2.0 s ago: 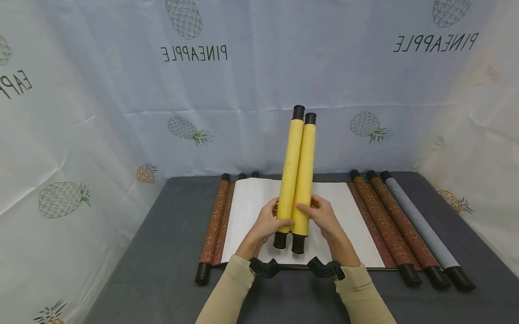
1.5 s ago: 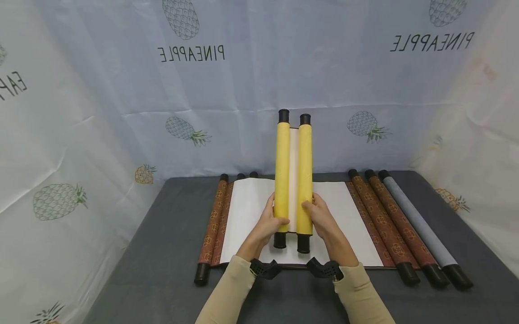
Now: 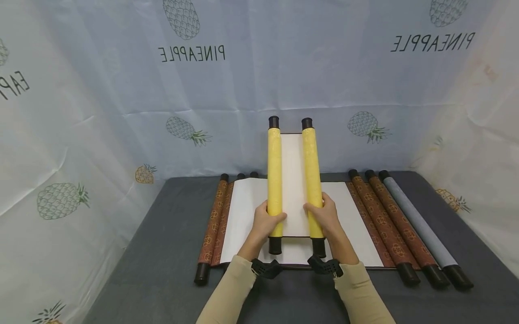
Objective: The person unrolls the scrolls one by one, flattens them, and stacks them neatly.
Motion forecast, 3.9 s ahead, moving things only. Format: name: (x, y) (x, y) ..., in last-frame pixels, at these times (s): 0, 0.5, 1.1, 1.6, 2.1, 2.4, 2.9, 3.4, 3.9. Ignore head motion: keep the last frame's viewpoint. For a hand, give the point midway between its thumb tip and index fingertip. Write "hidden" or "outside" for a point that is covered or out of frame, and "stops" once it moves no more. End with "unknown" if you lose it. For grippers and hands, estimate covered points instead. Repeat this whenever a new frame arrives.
left hand: (283, 211) (274, 205) (274, 201) (271, 203) (266, 200) (262, 199) (260, 198) stops
right hand: (309, 202) (309, 200) (313, 197) (315, 199) (320, 198) (320, 197) (320, 197) (321, 197) (327, 200)

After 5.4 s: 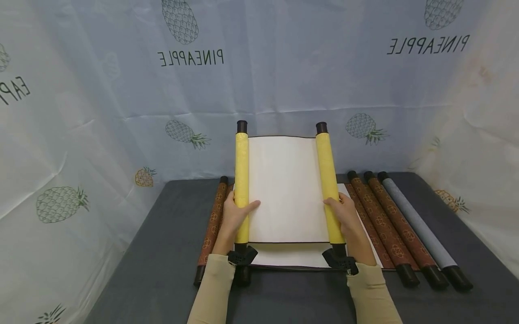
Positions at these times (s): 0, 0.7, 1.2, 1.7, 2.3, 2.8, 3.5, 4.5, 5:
left hand: (250, 197) (245, 195) (245, 198) (241, 196) (238, 197) (242, 197) (238, 197) (229, 198) (226, 195)
right hand: (330, 199) (329, 199) (336, 201) (337, 198) (336, 198) (340, 198) (343, 202) (345, 199) (348, 199)

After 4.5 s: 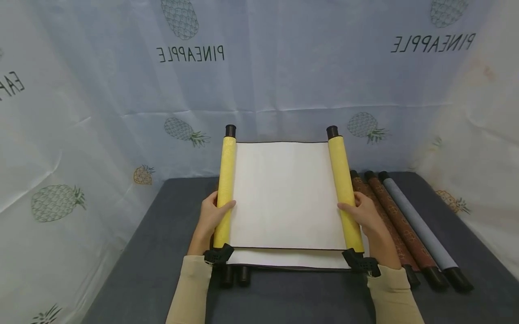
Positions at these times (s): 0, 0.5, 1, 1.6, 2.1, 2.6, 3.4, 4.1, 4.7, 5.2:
left hand: (229, 197) (226, 194) (224, 195) (222, 198) (222, 201) (215, 194) (215, 196) (213, 196) stops
right hand: (346, 200) (350, 200) (346, 200) (350, 202) (354, 200) (360, 198) (360, 200) (358, 198) (366, 198) (367, 196)

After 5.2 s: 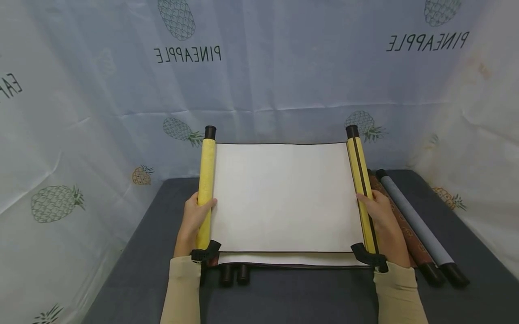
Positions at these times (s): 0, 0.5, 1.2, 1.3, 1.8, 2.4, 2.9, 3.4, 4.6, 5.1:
left hand: (209, 198) (210, 198) (210, 200) (209, 200) (202, 195) (201, 195) (203, 199) (198, 200) (191, 193) (194, 191)
right hand: (365, 194) (365, 194) (364, 198) (364, 198) (366, 195) (369, 195) (368, 198) stops

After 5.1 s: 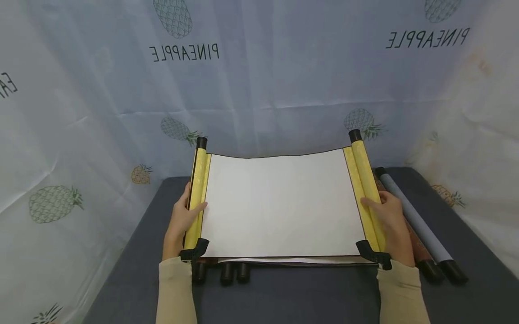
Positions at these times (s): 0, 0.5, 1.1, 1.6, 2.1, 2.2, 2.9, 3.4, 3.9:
yellow scroll with black end caps: (281, 204) (282, 201) (279, 199) (279, 200) (279, 204) (277, 206) (277, 215) (275, 216) (272, 217)
left hand: (193, 192) (191, 196) (186, 194) (183, 191) (184, 194) (184, 194) (188, 204) (187, 208) (186, 211)
right hand: (372, 197) (374, 196) (371, 194) (370, 194) (372, 200) (370, 200) (367, 207) (361, 209) (358, 210)

